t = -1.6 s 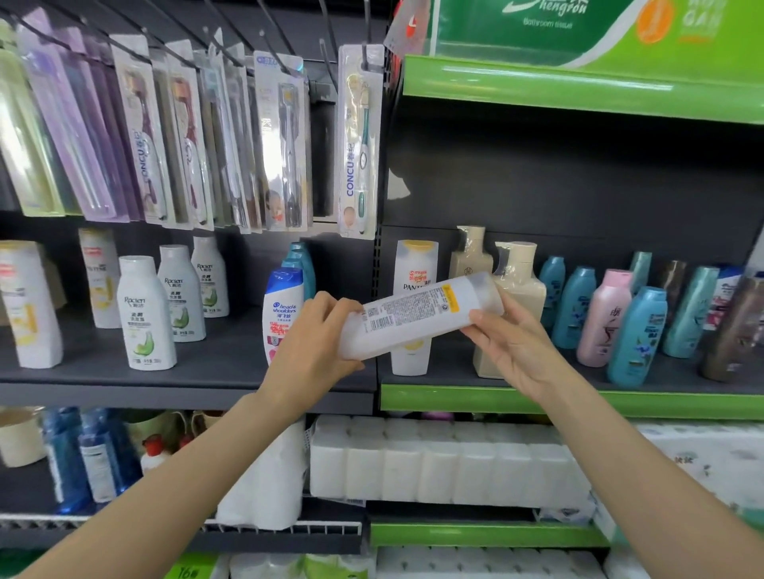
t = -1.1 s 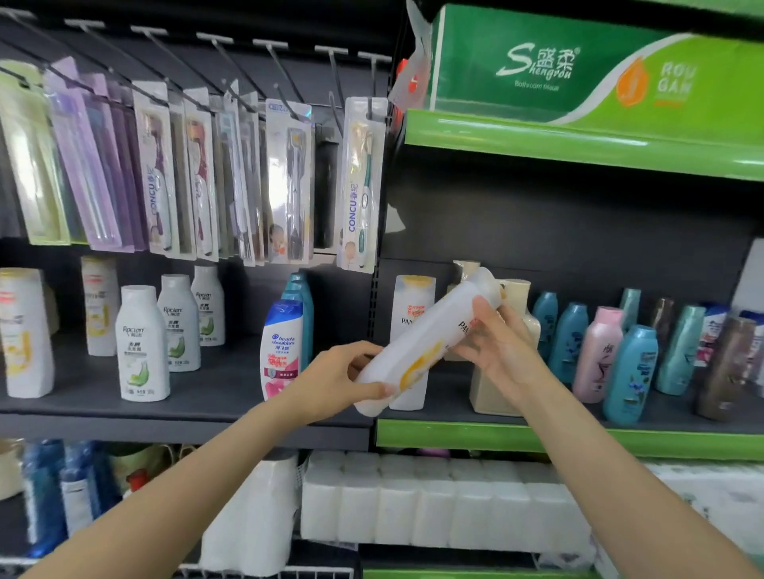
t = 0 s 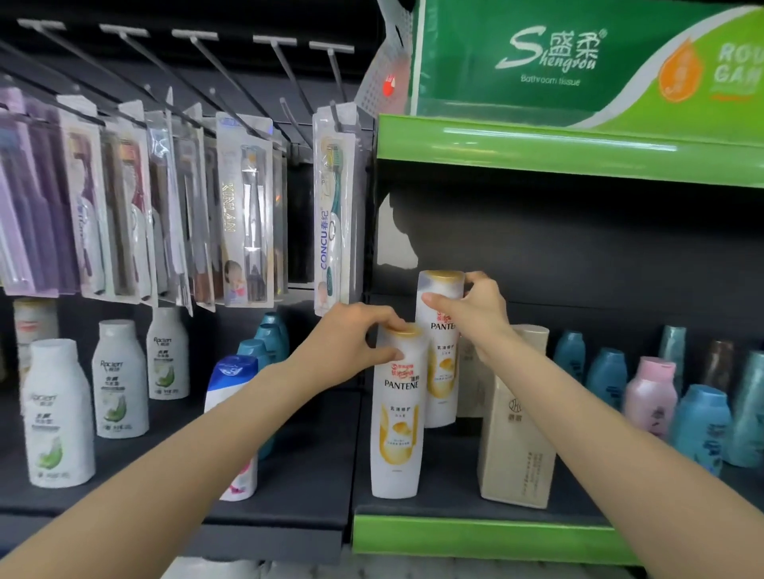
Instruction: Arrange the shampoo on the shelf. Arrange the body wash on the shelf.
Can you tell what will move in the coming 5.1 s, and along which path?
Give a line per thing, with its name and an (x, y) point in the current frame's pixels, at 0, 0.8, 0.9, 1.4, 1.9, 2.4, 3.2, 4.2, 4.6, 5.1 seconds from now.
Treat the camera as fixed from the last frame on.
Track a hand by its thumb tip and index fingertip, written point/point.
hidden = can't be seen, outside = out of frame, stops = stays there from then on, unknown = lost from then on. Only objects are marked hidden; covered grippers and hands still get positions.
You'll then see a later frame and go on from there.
white Pantene bottle with gold cap: (439, 349) (401, 315) (400, 313) (401, 313) (397, 312) (396, 310) (371, 354) stops
Head & Shoulders bottle with blue cap: (230, 412) (230, 412) (230, 412) (230, 412) (230, 412) (230, 412) (230, 412) (237, 423) (209, 424) (201, 407)
left hand: (401, 354)/(408, 326) (396, 349)/(404, 322) (398, 349)/(406, 323) (398, 350)/(405, 321) (396, 349)/(405, 322) (396, 349)/(407, 317) (307, 386)/(304, 374) (214, 437)/(217, 413) (184, 432)/(192, 399) (142, 453)/(164, 420)
right hand: (423, 293)/(449, 279) (387, 310)/(412, 300) (392, 311)/(412, 302) (400, 304)/(411, 300) (398, 302)/(407, 298) (394, 301)/(409, 289) (360, 350)/(349, 345) (222, 409)/(243, 405) (191, 383)/(221, 395) (231, 383)/(224, 381)

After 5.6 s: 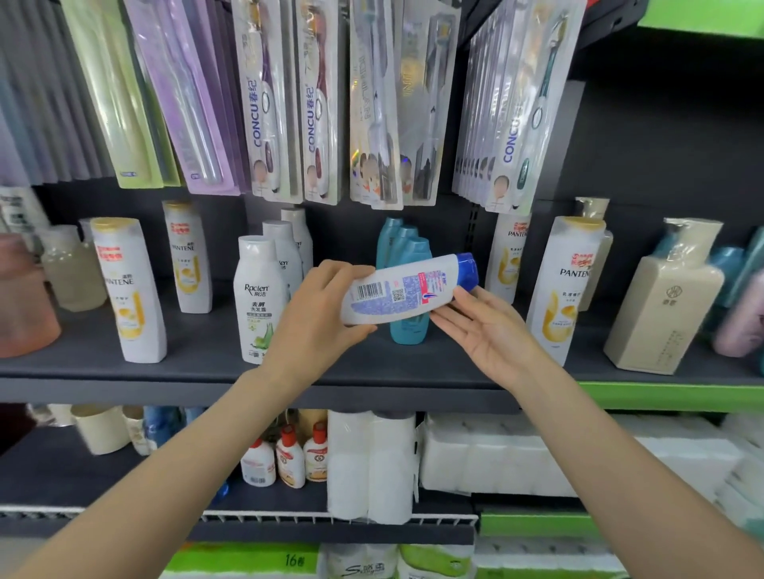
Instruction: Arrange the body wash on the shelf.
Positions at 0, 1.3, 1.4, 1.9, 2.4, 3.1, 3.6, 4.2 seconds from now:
Head & Shoulders bottle with blue cap: (408, 290) (420, 312) stops
teal bottle: (411, 286) (411, 286) (411, 286) (411, 286) (415, 247) (479, 296) (479, 292) (447, 263)
left hand: (376, 323)/(370, 266) (417, 308)/(414, 272) (415, 308)/(412, 273) (414, 281)/(409, 249) (423, 277)/(423, 248) (421, 277)/(422, 248) (483, 283)/(475, 246) (405, 295)/(414, 243)
right hand: (452, 289)/(439, 274) (434, 279)/(437, 264) (434, 278)/(437, 264) (433, 279)/(434, 261) (428, 254)/(421, 235) (477, 238)/(472, 233) (517, 227)/(504, 233) (499, 231)/(488, 240)

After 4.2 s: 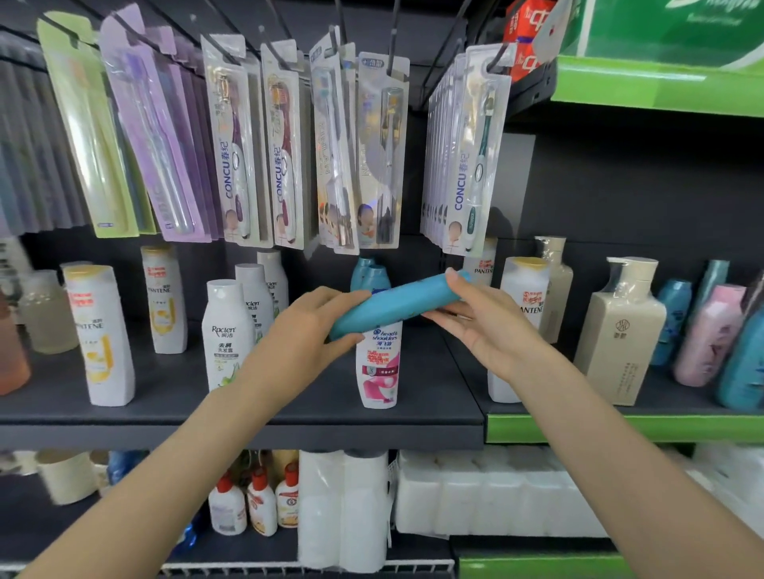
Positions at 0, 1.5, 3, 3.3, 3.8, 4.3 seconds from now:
teal bottle: (400, 303) (345, 266) (351, 293) (353, 284) stops
teal bottle: (376, 278) (376, 278) (376, 278) (376, 278) (376, 278) (324, 244)
left hand: (360, 334)/(367, 286) (314, 291)/(320, 275) (361, 298)/(360, 283) (352, 284)/(358, 271) (363, 294)/(368, 271) (364, 294)/(371, 272)
right hand: (446, 273)/(437, 281) (399, 241)/(398, 230) (381, 285)/(378, 277) (392, 271)/(385, 268) (382, 279)/(379, 270) (385, 284)/(378, 271)

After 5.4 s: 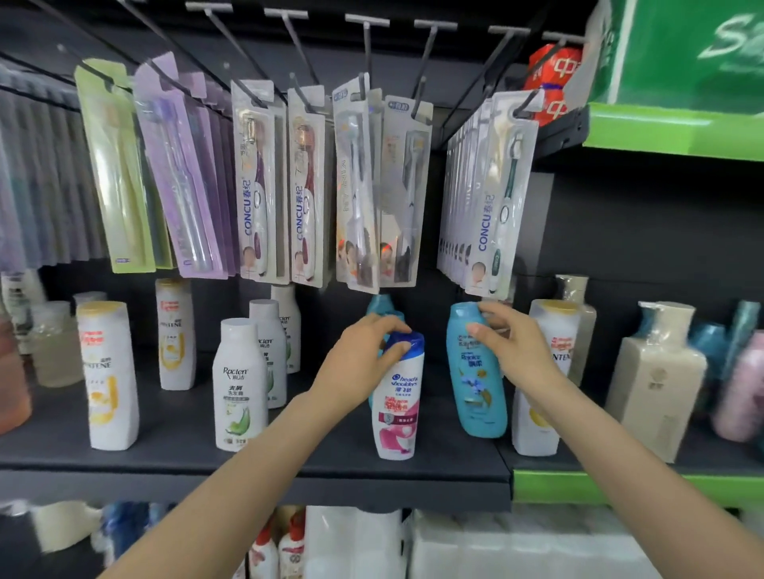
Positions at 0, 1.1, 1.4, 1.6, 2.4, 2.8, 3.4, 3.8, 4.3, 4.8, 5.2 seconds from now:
teal bottle: (475, 370) (412, 332) (399, 328) (402, 332) (363, 326) (335, 353) (347, 354) (363, 348) (372, 335) (384, 312) (384, 312)
left hand: (407, 340)/(411, 325) (381, 344)/(393, 330) (367, 365)/(354, 298) (368, 366)/(357, 303) (364, 338)/(364, 303) (338, 357)/(329, 323) (348, 361)/(338, 343) (360, 356)/(354, 339) (361, 344)/(362, 336) (364, 306)/(368, 301) (380, 304)/(387, 300)
right hand: (469, 319)/(466, 300) (463, 294)/(450, 296) (458, 311)/(443, 302) (457, 319)/(444, 304) (382, 269)/(387, 277) (410, 292)/(407, 295) (397, 320)/(392, 311) (397, 322)/(393, 311) (398, 322)/(393, 310) (412, 307)/(406, 299) (401, 299)/(393, 295)

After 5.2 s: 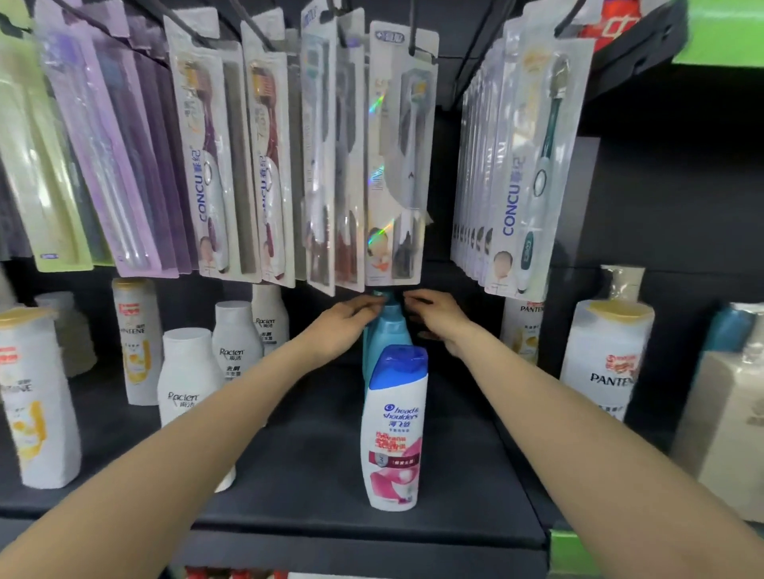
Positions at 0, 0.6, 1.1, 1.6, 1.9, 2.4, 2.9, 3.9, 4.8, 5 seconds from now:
teal bottle: (382, 296) (389, 296) (390, 297) (407, 323) (435, 344) (512, 416) (417, 494) (319, 442) (311, 364) (302, 370)
left hand: (378, 306)/(388, 300) (374, 312)/(390, 304) (377, 318)/(386, 304) (364, 325)/(386, 305) (369, 315)/(379, 307) (364, 346)/(371, 335) (406, 473)/(413, 456) (284, 487)/(281, 386) (316, 400)/(317, 321) (317, 395)/(308, 339)
right hand: (405, 298)/(397, 293) (403, 306)/(397, 301) (397, 294)/(399, 288) (402, 301)/(399, 295) (429, 306)/(426, 297) (502, 330)/(496, 311) (505, 355)/(478, 364) (443, 382)/(424, 348) (369, 326)/(372, 321) (405, 308)/(405, 312)

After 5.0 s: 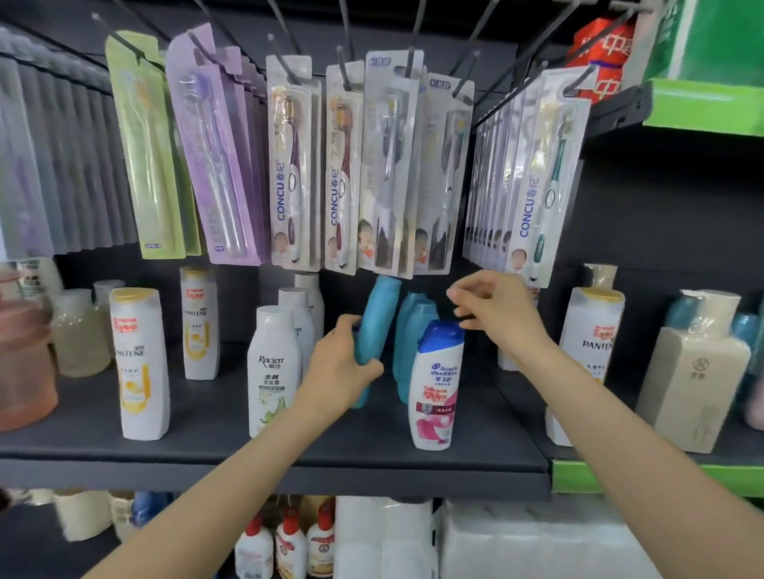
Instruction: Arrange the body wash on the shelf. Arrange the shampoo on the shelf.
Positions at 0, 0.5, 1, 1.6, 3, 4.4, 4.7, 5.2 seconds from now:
teal bottle: (375, 335) (370, 345) (369, 336) (379, 325) (396, 312) stops
left hand: (378, 358)/(367, 316) (373, 360)/(361, 335) (369, 331)/(357, 314) (375, 322)/(369, 310) (389, 322)/(390, 312) (370, 390)/(371, 389) (261, 392)/(252, 377) (251, 377)/(259, 343)
right hand: (449, 290)/(450, 293) (429, 295)/(423, 285) (427, 295)/(419, 288) (427, 293)/(417, 286) (429, 295)/(420, 289) (444, 418)/(427, 414) (337, 411)/(333, 383) (270, 356)/(288, 339)

